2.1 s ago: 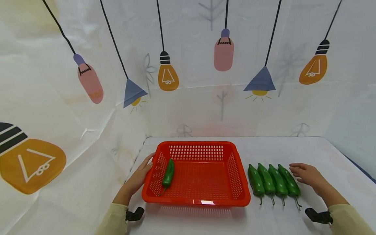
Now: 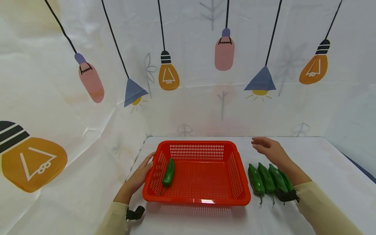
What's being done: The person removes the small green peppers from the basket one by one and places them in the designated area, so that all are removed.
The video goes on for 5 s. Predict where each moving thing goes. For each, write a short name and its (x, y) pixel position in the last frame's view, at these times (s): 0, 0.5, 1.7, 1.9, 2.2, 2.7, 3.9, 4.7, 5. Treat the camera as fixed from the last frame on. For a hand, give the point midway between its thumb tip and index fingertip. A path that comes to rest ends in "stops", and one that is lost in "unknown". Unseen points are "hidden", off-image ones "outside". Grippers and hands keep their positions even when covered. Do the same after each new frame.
right hand: (255, 143) (248, 141) (226, 138) (220, 140) (214, 140) (204, 144) (183, 156) (176, 164) (173, 166)

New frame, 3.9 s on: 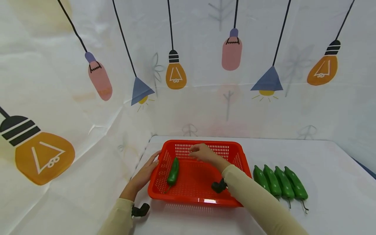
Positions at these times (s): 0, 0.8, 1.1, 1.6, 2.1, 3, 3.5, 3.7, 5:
small green pepper: (174, 172) (174, 172) (174, 172) (174, 172) (174, 172) (180, 170) (184, 168) (187, 166) (201, 161)
right hand: (189, 155) (181, 163) (178, 165) (176, 166) (177, 167) (180, 164) (184, 161) (186, 160) (201, 154)

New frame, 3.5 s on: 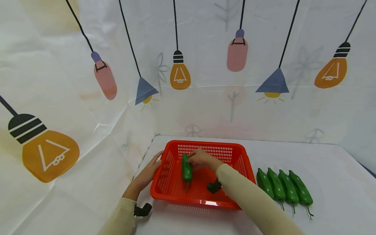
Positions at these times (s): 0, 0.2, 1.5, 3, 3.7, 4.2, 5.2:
small green pepper: (187, 168) (189, 167) (204, 162) (224, 160) (238, 159) (248, 161) (267, 167)
right hand: (187, 162) (189, 161) (204, 155) (226, 151) (240, 151) (251, 153) (271, 160)

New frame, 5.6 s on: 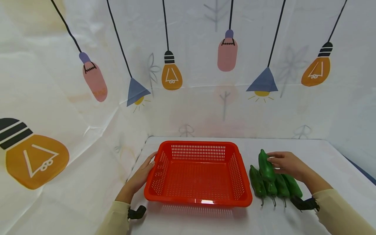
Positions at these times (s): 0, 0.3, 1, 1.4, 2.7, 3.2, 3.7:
small green pepper: (266, 166) (273, 167) (292, 174) (299, 177) hidden (305, 185) (305, 185)
right hand: (270, 160) (279, 161) (297, 167) (303, 171) unknown

